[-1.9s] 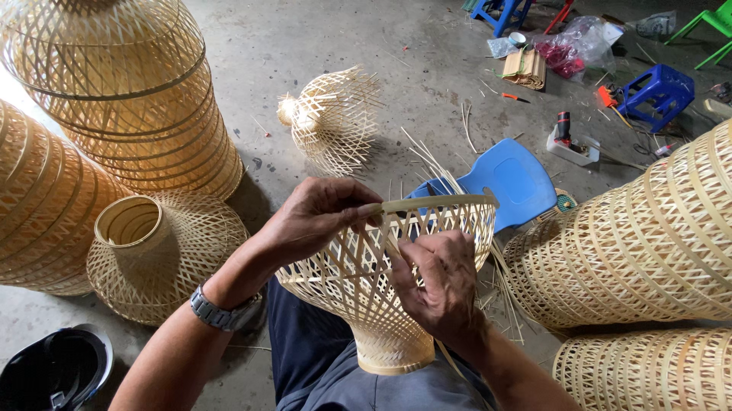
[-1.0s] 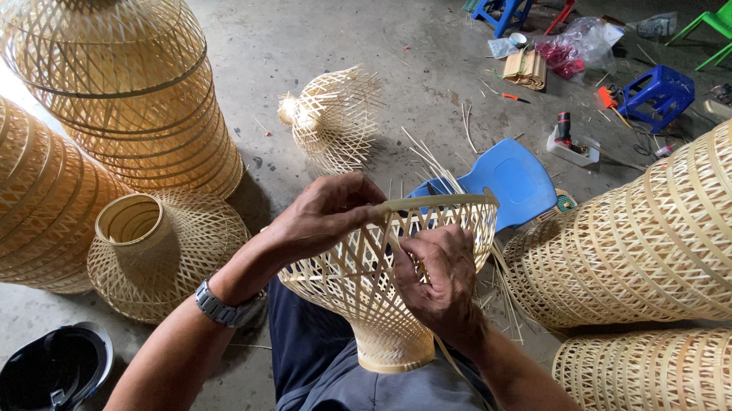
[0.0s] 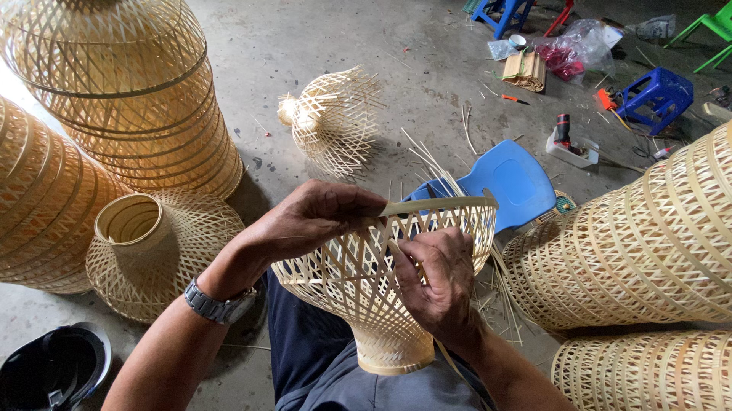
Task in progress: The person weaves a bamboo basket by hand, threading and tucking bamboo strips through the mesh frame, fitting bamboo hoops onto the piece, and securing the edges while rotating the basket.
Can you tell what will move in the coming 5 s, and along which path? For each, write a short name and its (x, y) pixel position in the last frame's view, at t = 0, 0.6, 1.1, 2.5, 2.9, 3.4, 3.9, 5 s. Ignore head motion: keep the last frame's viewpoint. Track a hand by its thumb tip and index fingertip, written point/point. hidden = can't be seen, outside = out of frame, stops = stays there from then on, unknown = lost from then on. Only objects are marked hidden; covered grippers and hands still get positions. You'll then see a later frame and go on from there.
left hand: (359, 234)/(383, 206) (386, 224)/(380, 213) (386, 220)/(384, 211) (371, 210)/(383, 209) (355, 213)/(376, 206) (382, 220)/(383, 210) stops

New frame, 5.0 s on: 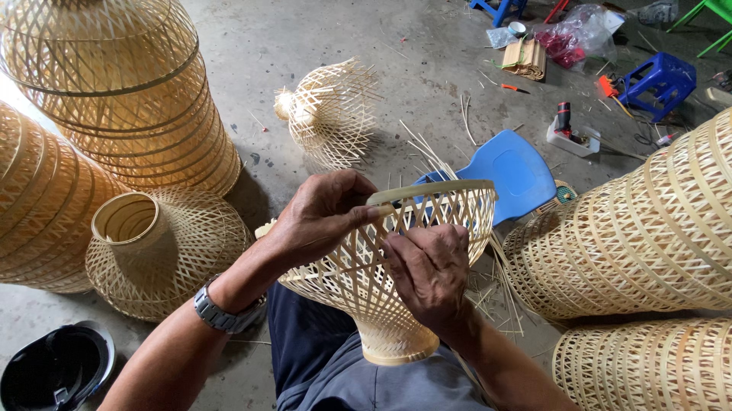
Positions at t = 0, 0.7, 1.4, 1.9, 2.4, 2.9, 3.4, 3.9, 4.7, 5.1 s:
flared woven bamboo basket with hoop rim: (377, 272) (391, 223) (378, 202) (383, 226) (384, 229) (384, 196) (384, 202) (390, 226) stops
long thin bamboo strip: (414, 282) (436, 248) (430, 251) (421, 275) (425, 278) (439, 209) (428, 190) (429, 212) (439, 219) (444, 218)
left hand: (378, 212)/(379, 206) (326, 184)/(331, 175) (285, 153)/(290, 143) (298, 180)/(305, 176) (302, 186)/(309, 181) (292, 206)/(296, 197) (304, 245)/(310, 231) (330, 256)/(348, 233) (348, 279)/(356, 239) (349, 280)/(356, 241)
right hand: (385, 249)/(391, 236) (448, 258)/(463, 251) (440, 260)/(443, 258) (443, 288)/(438, 288) (447, 292)/(446, 292) (443, 250)/(466, 201) (471, 230)/(496, 196) (477, 256)/(497, 221) (409, 260)/(395, 244) (412, 256)/(399, 241)

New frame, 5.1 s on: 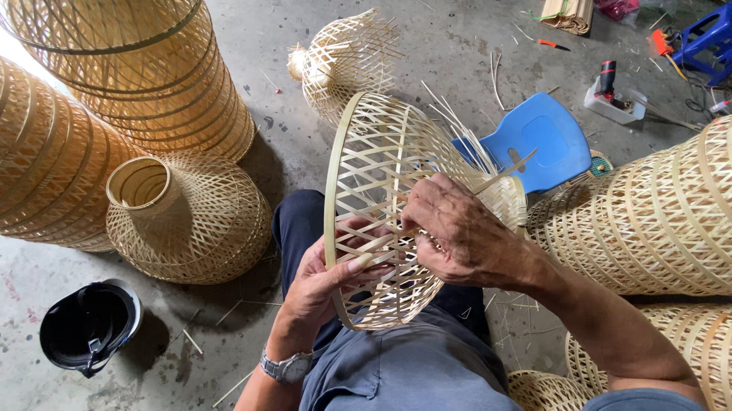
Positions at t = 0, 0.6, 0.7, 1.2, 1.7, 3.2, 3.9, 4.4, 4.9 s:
flared woven bamboo basket with hoop rim: (406, 208) (435, 211) (436, 211) (434, 207) (433, 207) (418, 179) (397, 183) (404, 168) (408, 156)
long thin bamboo strip: (463, 199) (455, 248) (453, 250) (451, 242) (448, 239) (456, 183) (436, 162) (447, 162) (481, 158)
left hand: (357, 261)/(367, 219) (400, 278)/(415, 235) (405, 275)/(421, 234) (407, 261)/(423, 247) (407, 260)/(423, 244) (353, 208)/(367, 187) (323, 205)/(326, 183) (319, 211)/(315, 187) (343, 215)/(323, 195)
right hand: (425, 239)/(412, 222) (457, 260)/(454, 242) (463, 264)/(460, 242) (460, 256)/(455, 235) (449, 263)/(444, 239) (455, 209)/(469, 183) (488, 191)/(506, 160) (499, 194)/(520, 166) (506, 207)/(530, 178)

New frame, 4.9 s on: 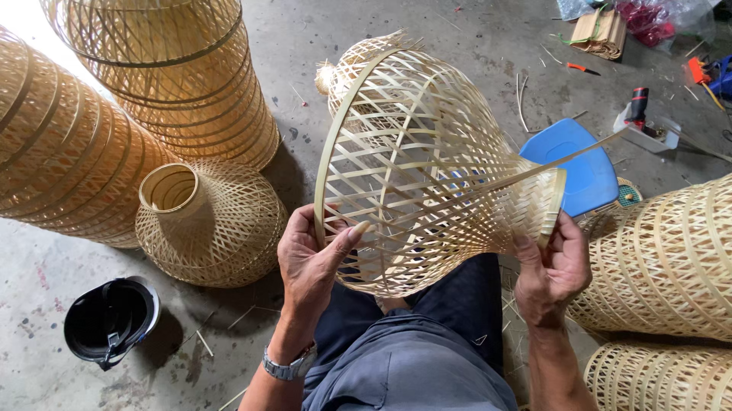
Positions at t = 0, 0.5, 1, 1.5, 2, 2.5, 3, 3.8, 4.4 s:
flared woven bamboo basket with hoop rim: (423, 177) (409, 182) (408, 166) (396, 158) (390, 162) (380, 171) (380, 173) (362, 167) (354, 164)
long thin bamboo strip: (498, 184) (478, 208) (445, 216) (451, 207) (441, 208) (438, 212) (441, 225) (453, 216) (423, 195)
left hand: (355, 232)/(337, 210) (328, 231)/(316, 202) (346, 221)/(333, 185) (323, 208)/(309, 177) (312, 206)/(301, 176) (299, 206)/(288, 180) (295, 209)/(284, 182) (273, 180)/(264, 139) (267, 179)/(258, 134)
right hand: (521, 234)/(548, 206) (537, 244)/(553, 226) (432, 235)/(429, 213) (463, 219)/(466, 203) (444, 222)/(451, 203) (450, 225)/(460, 207) (447, 234)/(460, 225) (436, 225)/(436, 208) (421, 207)/(418, 193)

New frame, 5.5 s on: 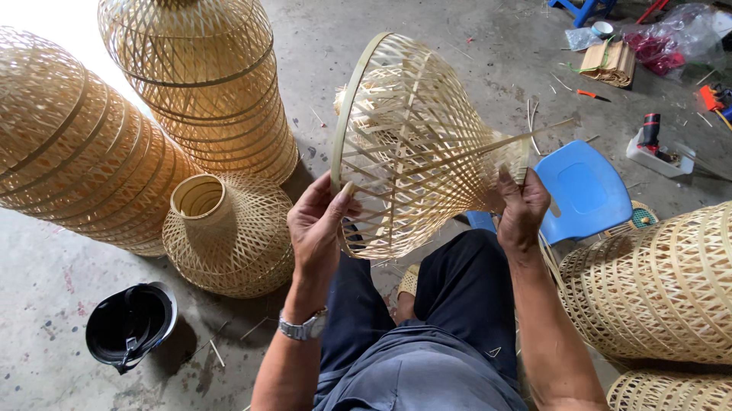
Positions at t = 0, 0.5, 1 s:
flared woven bamboo basket with hoop rim: (417, 148) (422, 144) (455, 131)
long thin bamboo strip: (469, 154) (485, 154) (511, 140)
left hand: (345, 195)/(342, 169) (347, 204)/(340, 184) (242, 147)/(278, 130)
right hand: (503, 173)/(499, 171) (510, 178)/(507, 174) (534, 164)/(537, 158)

